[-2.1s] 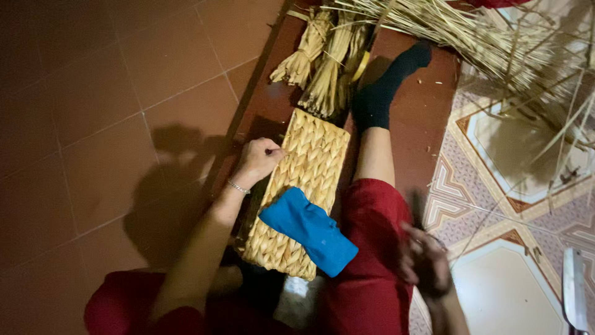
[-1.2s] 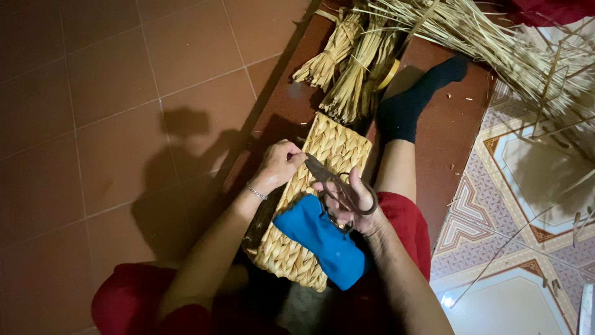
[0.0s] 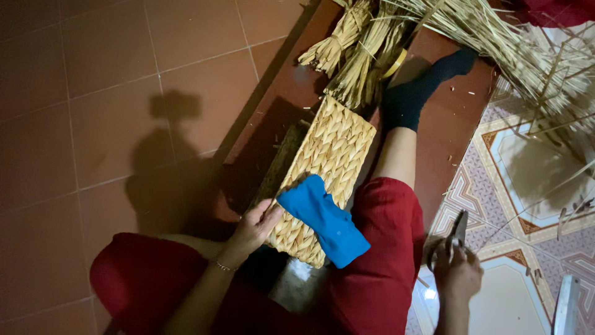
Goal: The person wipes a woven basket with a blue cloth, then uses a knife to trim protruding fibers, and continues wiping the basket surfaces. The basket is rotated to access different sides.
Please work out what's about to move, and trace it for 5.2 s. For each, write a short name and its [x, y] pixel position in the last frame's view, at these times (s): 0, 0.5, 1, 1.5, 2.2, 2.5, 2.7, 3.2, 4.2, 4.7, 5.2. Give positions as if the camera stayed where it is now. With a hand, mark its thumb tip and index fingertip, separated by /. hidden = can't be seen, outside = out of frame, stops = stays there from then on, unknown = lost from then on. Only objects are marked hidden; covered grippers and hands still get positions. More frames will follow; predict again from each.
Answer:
woven rectangular basket: [319, 177] [318, 183] [318, 177] [315, 182] [306, 175] [314, 169] [317, 167] [311, 166] [315, 173] [310, 172] [310, 172]
blue cloth: [324, 219] [329, 180] [336, 201] [373, 128] [338, 159] [332, 188] [312, 235] [312, 192] [295, 187] [330, 130] [330, 164]
left hand: [280, 211]/[285, 208] [276, 207]/[278, 212] [274, 202]/[279, 213] [271, 200]/[282, 208] [257, 190]/[271, 196] [264, 190]/[275, 197] [275, 193]/[283, 200] [267, 188]/[275, 200] [256, 187]/[281, 190] [264, 186]/[280, 197] [267, 189]/[281, 189]
right hand: [440, 246]/[459, 239] [326, 192]/[327, 171] [342, 224]/[332, 197] [370, 145]/[374, 121] [347, 176]/[336, 150] [321, 215]/[326, 188] [317, 257]/[302, 235] [307, 222]/[300, 196] [299, 206]/[289, 184] [328, 151]/[319, 128] [336, 185]/[326, 161]

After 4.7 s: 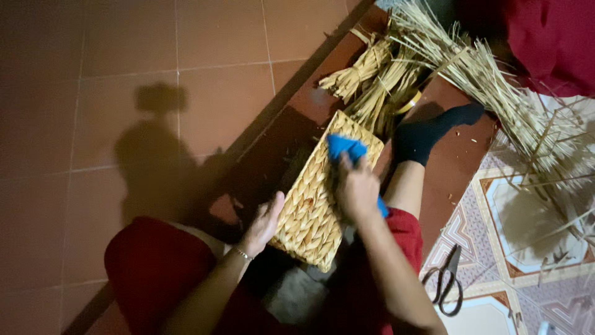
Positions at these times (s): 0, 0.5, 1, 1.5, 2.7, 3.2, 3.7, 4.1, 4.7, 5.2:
blue cloth: [350, 154] [347, 187] [334, 243] [380, 142] [364, 170] [346, 201] [317, 223] [316, 213] [335, 155] [339, 178]
right hand: [347, 174]/[343, 151] [351, 207]/[347, 183] [347, 272]/[329, 241] [381, 161]/[381, 138] [359, 189]/[362, 164] [346, 220]/[346, 198] [328, 250]/[312, 222] [331, 235]/[315, 209] [333, 183]/[331, 152] [336, 203]/[336, 175]

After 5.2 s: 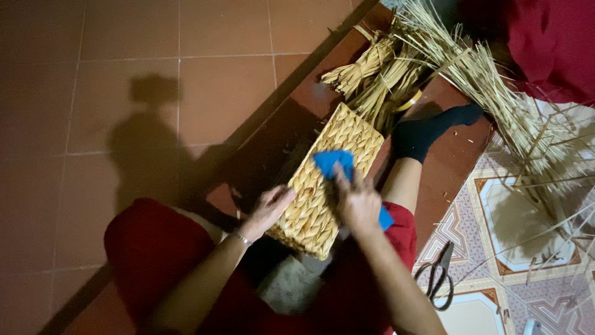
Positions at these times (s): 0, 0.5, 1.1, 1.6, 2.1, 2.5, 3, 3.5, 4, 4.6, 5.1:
woven rectangular basket: [324, 181] [323, 176] [324, 180] [326, 179] [323, 177] [327, 181] [312, 185] [319, 175] [323, 179] [338, 155] [335, 158]
blue cloth: [338, 167] [346, 169] [373, 147] [339, 228] [380, 141] [337, 234] [341, 266] [349, 237] [345, 238] [349, 239] [367, 212]
left hand: [290, 189]/[293, 193] [281, 180]/[293, 185] [284, 184]/[294, 190] [285, 180]/[296, 186] [283, 180]/[289, 195] [283, 189]/[295, 195] [305, 138]/[310, 147] [332, 112]/[330, 123] [302, 140]/[320, 160] [312, 169]/[317, 165] [300, 174]/[304, 177]
right hand: [335, 192]/[336, 164] [333, 200]/[344, 169] [372, 162]/[374, 141] [335, 252]/[336, 226] [374, 149]/[385, 131] [331, 259]/[336, 231] [342, 268]/[345, 246] [353, 237]/[358, 221] [353, 223]/[363, 206] [356, 221]/[366, 203] [350, 235]/[365, 211]

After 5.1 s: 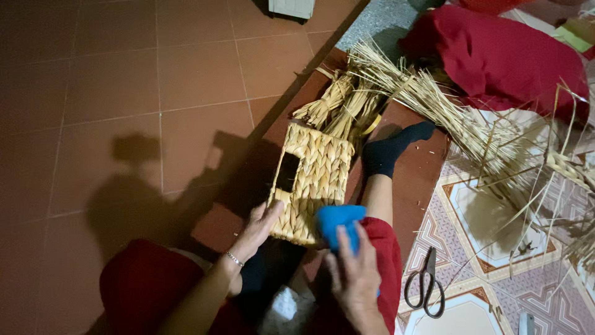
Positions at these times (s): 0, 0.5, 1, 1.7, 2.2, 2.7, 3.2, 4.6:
woven rectangular basket: [309, 186] [284, 201] [276, 220] [277, 222] [278, 221] [276, 221] [280, 221] [273, 229]
blue cloth: [342, 231] [316, 190] [291, 253] [294, 252] [293, 251] [294, 250] [308, 251] [346, 302]
left hand: [278, 206]/[283, 208] [253, 224]/[261, 222] [242, 205]/[234, 189] [309, 180]/[307, 167] [317, 175]/[314, 177] [315, 176]/[309, 176] [315, 161]/[318, 167] [306, 188]/[313, 188]
right hand: [331, 255]/[339, 230] [312, 216]/[302, 185] [271, 283]/[263, 252] [267, 281]/[262, 252] [269, 282]/[261, 251] [270, 280]/[260, 250] [285, 281]/[278, 256] [319, 274]/[319, 261]

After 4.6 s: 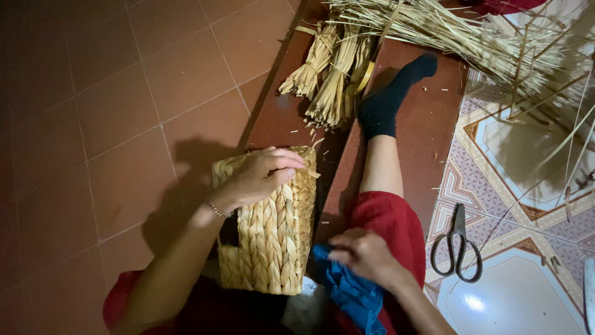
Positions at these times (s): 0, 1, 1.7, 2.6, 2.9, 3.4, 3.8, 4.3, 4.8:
black metal scissors: [456, 243] [468, 245] [346, 225] [339, 221] [325, 216] [338, 220] [328, 217] [340, 216] [330, 213]
left hand: [293, 171]/[303, 169] [301, 178]/[302, 179] [292, 181]/[296, 182] [292, 184]/[298, 172] [293, 186]/[294, 178] [294, 189]/[296, 180] [292, 186]/[299, 178] [291, 184]/[297, 183] [292, 184]/[302, 180]
right hand: [332, 257]/[332, 242] [466, 248]/[475, 238] [344, 234]/[344, 211] [336, 229]/[333, 208] [324, 228]/[324, 210] [337, 230]/[334, 212] [329, 231]/[329, 210] [343, 229]/[340, 210] [331, 225]/[330, 207]

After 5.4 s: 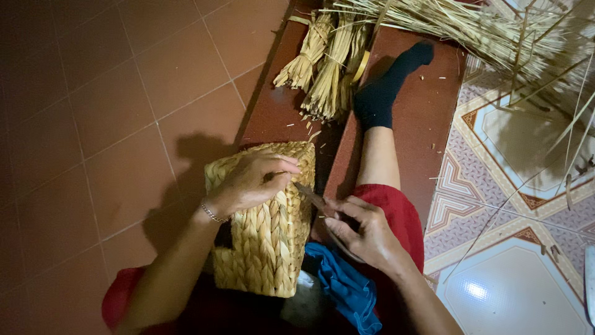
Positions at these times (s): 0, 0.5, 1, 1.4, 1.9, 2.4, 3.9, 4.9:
woven rectangular basket: [260, 221] [260, 218] [260, 220] [259, 221] [261, 221] [258, 219] [256, 159] [256, 159]
blue cloth: [345, 286] [345, 286] [345, 286] [345, 286] [345, 286] [345, 286] [370, 267] [345, 246]
black metal scissors: [328, 214] [339, 221] [325, 215] [317, 213] [323, 212] [418, 220] [449, 249] [449, 249]
left hand: [286, 177]/[294, 174] [286, 176]/[293, 174] [288, 181]/[291, 181] [289, 178]/[297, 170] [285, 176]/[287, 173] [297, 161]/[296, 164] [283, 211]/[285, 206] [317, 241]/[317, 226]
right hand: [328, 223]/[328, 207] [340, 231]/[339, 209] [327, 223]/[326, 207] [316, 224]/[318, 203] [323, 223]/[324, 202] [404, 217]/[412, 204] [404, 259]/[397, 233] [364, 222]/[364, 204]

